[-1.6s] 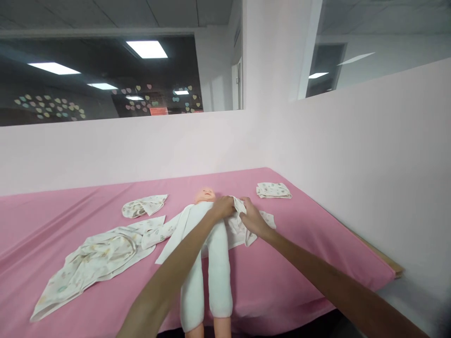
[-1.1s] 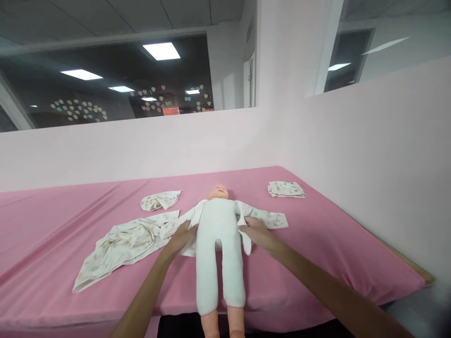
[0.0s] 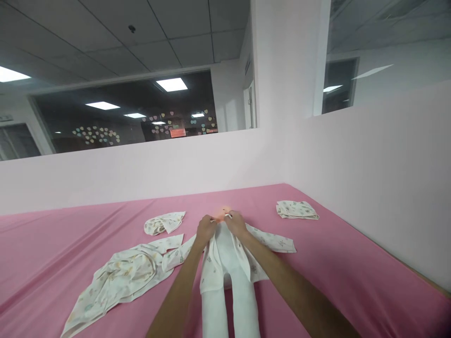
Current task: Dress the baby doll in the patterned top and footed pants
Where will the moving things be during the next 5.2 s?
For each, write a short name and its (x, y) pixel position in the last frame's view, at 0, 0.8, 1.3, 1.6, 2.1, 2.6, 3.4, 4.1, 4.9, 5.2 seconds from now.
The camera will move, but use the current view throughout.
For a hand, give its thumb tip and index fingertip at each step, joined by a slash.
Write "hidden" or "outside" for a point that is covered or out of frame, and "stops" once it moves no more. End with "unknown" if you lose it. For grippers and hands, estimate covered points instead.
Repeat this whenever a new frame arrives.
right hand: (229, 216)/(226, 219) (228, 221)/(226, 227) (226, 223)/(221, 221) (224, 223)/(219, 225) (227, 226)/(224, 230) (225, 229)/(223, 226) (227, 219)/(222, 221) (225, 223)/(219, 221) (225, 224)/(220, 224) (229, 227)/(225, 228)

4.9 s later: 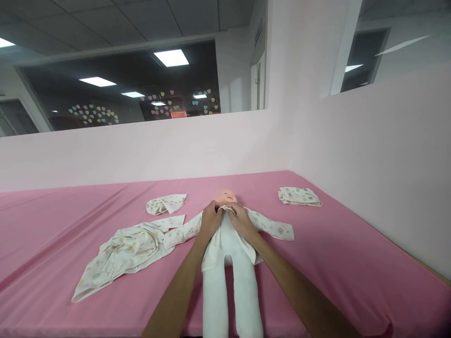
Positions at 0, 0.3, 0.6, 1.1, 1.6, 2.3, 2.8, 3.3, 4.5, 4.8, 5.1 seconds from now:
left hand: (223, 206)/(223, 207) (220, 207)/(221, 207) (213, 222)/(216, 224) (221, 219)/(225, 221) (222, 220)/(225, 223) (221, 217)/(224, 221) (216, 242)/(220, 243) (218, 238)/(218, 247) (225, 239)/(228, 248) (225, 235)/(228, 246) (224, 235)/(226, 247)
right hand: (228, 208)/(222, 207) (232, 210)/(228, 211) (244, 222)/(239, 222) (235, 216)/(231, 217) (232, 218)/(227, 217) (231, 227)/(222, 223) (242, 240)/(242, 247) (238, 234)/(234, 237) (234, 247)/(221, 239) (234, 249)/(220, 242) (234, 250)/(223, 235)

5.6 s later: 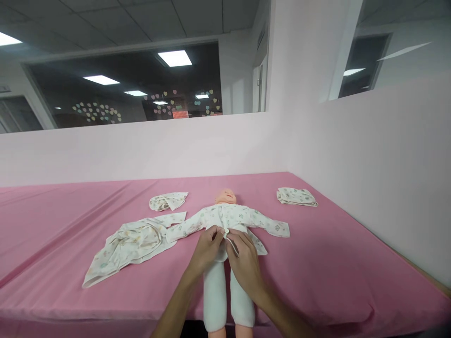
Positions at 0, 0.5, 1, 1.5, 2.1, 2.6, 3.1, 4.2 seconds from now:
patterned long-sleeved baby top: (226, 222) (227, 225) (227, 225) (228, 213) stops
patterned baby pants: (297, 197) (297, 197) (297, 197) (297, 197) (297, 197) (298, 195) (294, 254) hidden
left hand: (225, 227)/(223, 239) (208, 257)/(209, 254) (194, 249)/(203, 247) (200, 217)/(200, 222) (201, 222)/(203, 227) (201, 220)/(204, 224) (266, 198)/(260, 193) (208, 233)/(212, 235)
right hand: (230, 240)/(222, 237) (248, 256)/(245, 264) (257, 262)/(252, 259) (258, 216)/(259, 221) (267, 208)/(273, 214) (285, 189)/(283, 193) (264, 195)/(266, 199) (350, 246)/(322, 229)

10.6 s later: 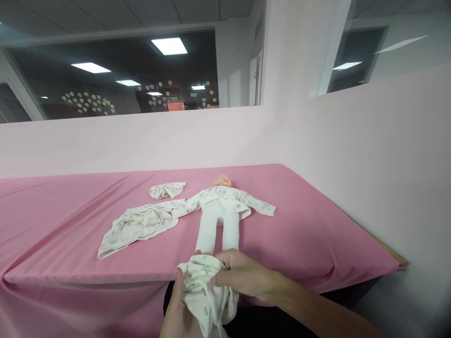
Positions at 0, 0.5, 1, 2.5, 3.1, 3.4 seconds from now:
patterned baby pants: (207, 294) (214, 266) (213, 258) (223, 248) (226, 237) (228, 243)
left hand: (185, 267)/(203, 255) (191, 268)/(199, 266) (206, 266)/(197, 253) (202, 256)/(190, 238) (212, 234)/(208, 219) (232, 230)/(224, 225)
right hand: (213, 286)/(210, 284) (212, 233)/(211, 230) (209, 219)/(206, 218) (236, 245)/(230, 252) (252, 250)/(257, 252) (257, 265)/(250, 249)

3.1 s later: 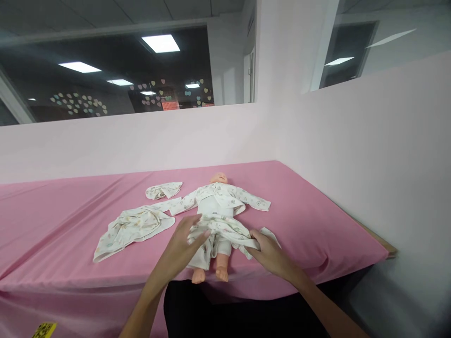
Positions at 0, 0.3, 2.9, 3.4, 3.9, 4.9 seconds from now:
patterned baby pants: (222, 235) (225, 241) (238, 242) (235, 256) (231, 253) (217, 274)
left hand: (208, 233)/(203, 218) (228, 228)/(220, 224) unknown
right hand: (248, 246)/(253, 248) (253, 262)/(246, 246) (298, 233)/(283, 234) (244, 287)/(226, 282) (240, 243)/(235, 246) (215, 272)/(209, 279)

